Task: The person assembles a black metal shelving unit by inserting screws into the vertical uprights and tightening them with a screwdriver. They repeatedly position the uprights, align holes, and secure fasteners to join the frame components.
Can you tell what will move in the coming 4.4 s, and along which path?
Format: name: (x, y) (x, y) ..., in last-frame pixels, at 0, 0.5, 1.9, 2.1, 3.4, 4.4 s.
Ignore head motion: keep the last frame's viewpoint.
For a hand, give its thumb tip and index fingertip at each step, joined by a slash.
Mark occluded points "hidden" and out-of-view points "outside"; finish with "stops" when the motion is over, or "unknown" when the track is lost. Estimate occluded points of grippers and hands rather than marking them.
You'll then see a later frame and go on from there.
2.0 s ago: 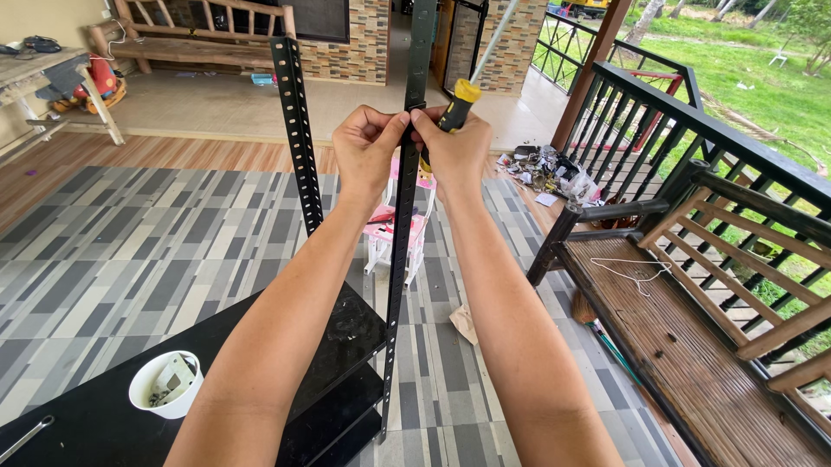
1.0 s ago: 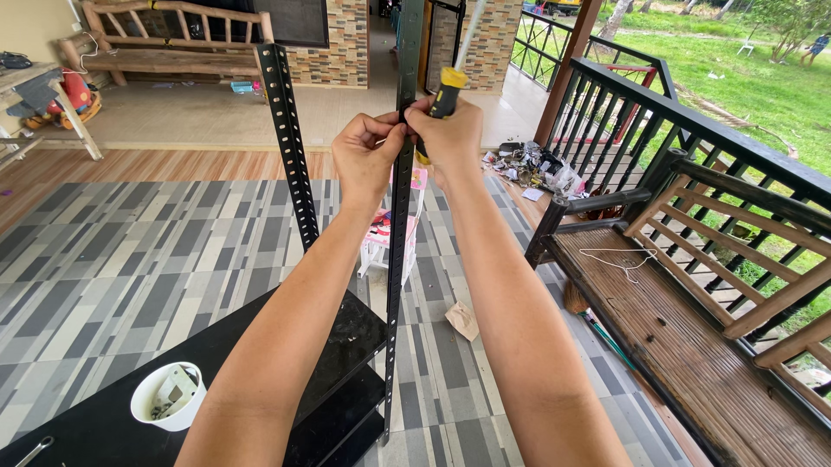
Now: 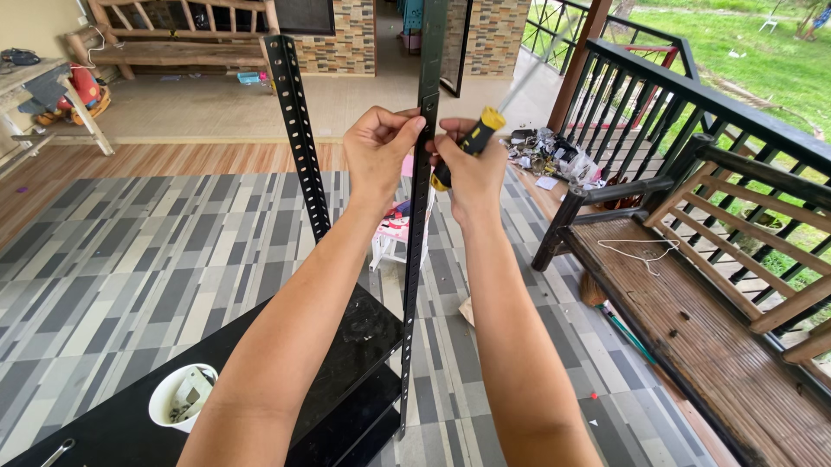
yellow and black screwdriver: (483, 130) (494, 200) (527, 227) (534, 231) outside (371, 380)
shorter black slotted metal upright: (417, 233) (436, 219) (512, 237) stops
left hand: (419, 121)/(410, 126) (376, 119)/(369, 133) (468, 116)/(464, 123) (449, 148)/(446, 149) outside (216, 372)/(215, 365)
right hand: (440, 137)/(444, 127) (449, 209)/(450, 203) (505, 244)/(502, 239) (512, 251)/(510, 246) outside (365, 406)/(361, 400)

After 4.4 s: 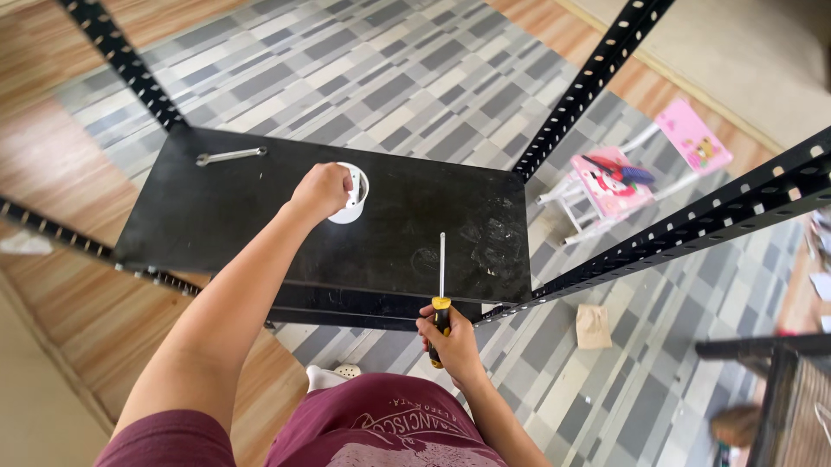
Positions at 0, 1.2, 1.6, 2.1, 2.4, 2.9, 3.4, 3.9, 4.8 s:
yellow and black screwdriver: (441, 309) (575, 425) (577, 404) (580, 401) (584, 407) (581, 419) stops
left hand: (347, 193)/(351, 187) (574, 332)/(566, 329) (572, 321)/(563, 319) (571, 321)/(560, 320) (569, 327)/(559, 328) (576, 335)/(570, 336) (578, 338)/(571, 338) (561, 323)/(568, 324) (553, 326)/(552, 332)
right hand: (420, 322)/(422, 315) (570, 450)/(578, 424) (574, 430)/(579, 404) (599, 427)/(576, 408) (596, 432)/(603, 413) (593, 448)/(572, 414) (591, 447)/(601, 422) (611, 448)/(585, 430) (592, 454)/(594, 435)

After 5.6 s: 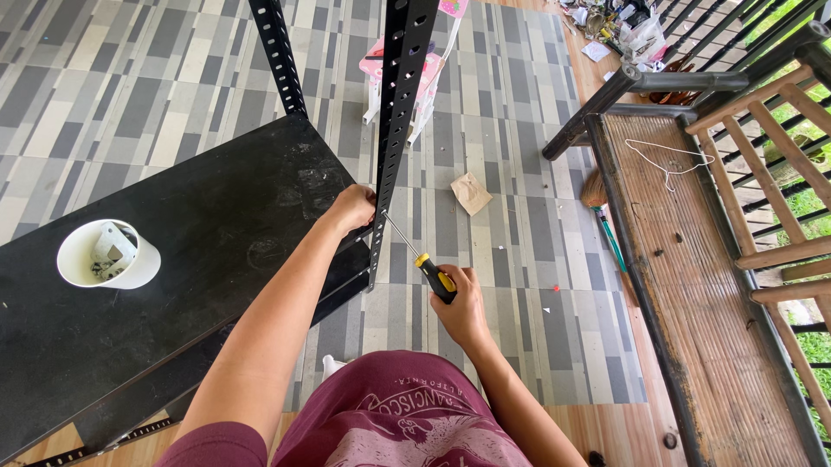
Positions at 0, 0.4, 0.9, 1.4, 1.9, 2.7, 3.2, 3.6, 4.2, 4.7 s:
yellow and black screwdriver: (425, 263) (428, 259) (427, 258) (428, 264) (426, 267) (429, 268) (430, 266) (428, 267) (413, 176) (411, 175)
left hand: (378, 206)/(380, 208) (373, 205)/(380, 202) (375, 200)/(378, 208) (375, 203)/(383, 203) (378, 205)/(378, 205) (374, 212)/(376, 211) (377, 200)/(383, 203) (374, 198)/(384, 196) (371, 196)/(380, 190) (361, 188)/(370, 180)
right hand: (433, 291)/(441, 265) (443, 278)/(439, 256) (440, 282)/(443, 256) (433, 284)/(435, 265) (433, 289)/(435, 256) (436, 297)/(436, 265) (441, 293)/(438, 262) (432, 288)/(434, 265) (377, 193)/(404, 170) (378, 180)/(386, 166)

